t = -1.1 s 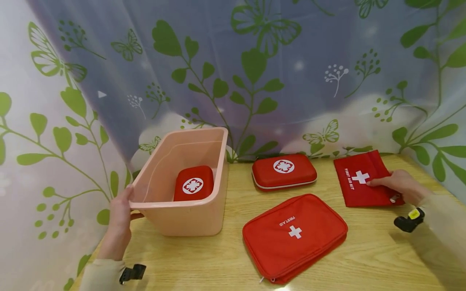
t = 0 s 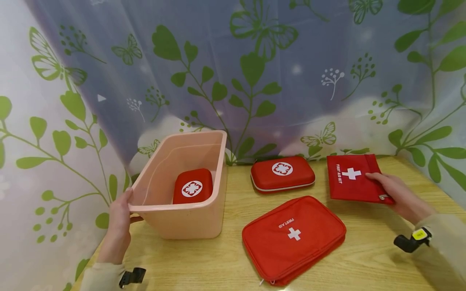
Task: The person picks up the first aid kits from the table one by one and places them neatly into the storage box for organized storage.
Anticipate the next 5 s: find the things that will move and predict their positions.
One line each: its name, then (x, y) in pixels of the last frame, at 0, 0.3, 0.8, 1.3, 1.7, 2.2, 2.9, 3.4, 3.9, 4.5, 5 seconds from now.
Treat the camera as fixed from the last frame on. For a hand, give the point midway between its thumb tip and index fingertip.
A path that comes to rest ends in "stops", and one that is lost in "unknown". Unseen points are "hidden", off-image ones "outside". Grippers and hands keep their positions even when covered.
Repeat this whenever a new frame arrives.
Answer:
flat red first aid pouch: (355, 177) (351, 172) (340, 166) (333, 158) (327, 152) (322, 143) (311, 133) (300, 135) (284, 136) (265, 135) (248, 138)
right hand: (357, 173) (355, 168) (347, 162) unknown

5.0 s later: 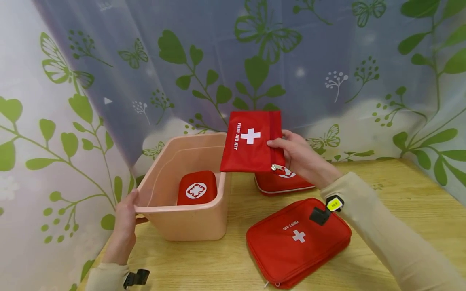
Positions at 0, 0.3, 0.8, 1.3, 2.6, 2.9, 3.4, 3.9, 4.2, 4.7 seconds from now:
flat red first aid pouch: (253, 140) (245, 141) (231, 144) (215, 148) (186, 165) (198, 187) stops
right hand: (269, 137) (260, 138) (247, 139) (231, 141) (198, 156) (203, 159) (209, 166) (220, 166) (230, 167) (248, 170)

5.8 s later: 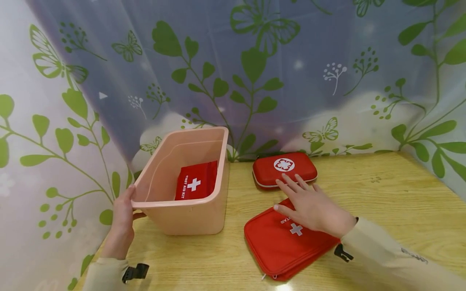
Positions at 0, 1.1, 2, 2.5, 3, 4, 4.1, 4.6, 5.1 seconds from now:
large red first aid bag: (296, 234) (296, 234) (299, 236) (305, 230) stops
right hand: (273, 191) (270, 215) (272, 224) (277, 222) (279, 224) (298, 208) (300, 206) (308, 203) (304, 210)

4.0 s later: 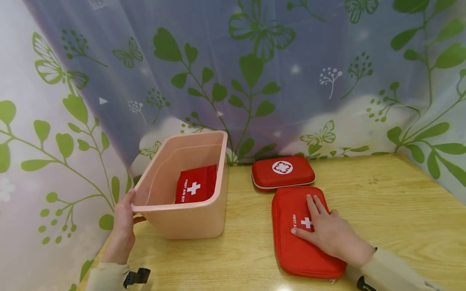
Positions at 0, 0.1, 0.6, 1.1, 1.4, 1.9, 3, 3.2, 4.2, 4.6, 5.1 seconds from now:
large red first aid bag: (307, 230) (308, 230) (307, 230) (304, 231) (304, 231) (303, 232) (303, 219) (303, 214) (304, 188) (301, 174) (299, 162)
right hand: (297, 210) (299, 208) (307, 205) (303, 211) (302, 210) (302, 208) (305, 194) (306, 191) (308, 168) (308, 155) (305, 147)

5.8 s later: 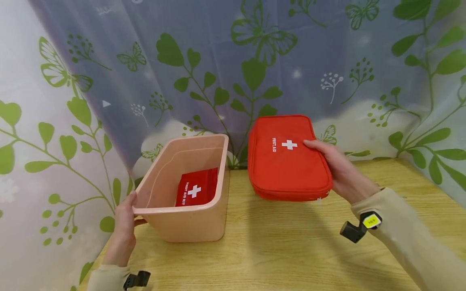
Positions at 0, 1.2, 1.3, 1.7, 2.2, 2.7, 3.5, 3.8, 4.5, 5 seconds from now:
large red first aid bag: (289, 155) (253, 148) (250, 147) (240, 144) (228, 144) (219, 149) (206, 155) (201, 156) (193, 166) (194, 179)
right hand: (297, 141) (268, 135) (266, 135) (258, 133) (247, 132) (239, 136) (226, 140) (220, 141) (206, 145) (203, 150)

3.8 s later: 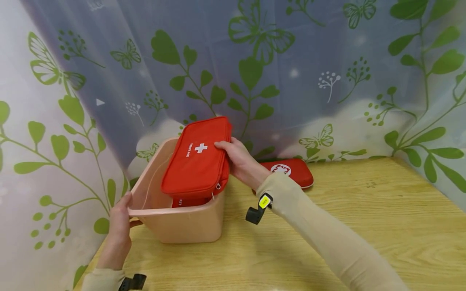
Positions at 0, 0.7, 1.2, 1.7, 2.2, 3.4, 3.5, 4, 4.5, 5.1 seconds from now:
large red first aid bag: (198, 156) (189, 166) (190, 180) (190, 185) stops
red hard-shell first aid case: (285, 173) (285, 173) (285, 173) (285, 173) (285, 173) (285, 173) (285, 173) (285, 173) (280, 176) (282, 183)
right hand: (217, 140) (203, 144) (200, 150) (198, 162) unknown

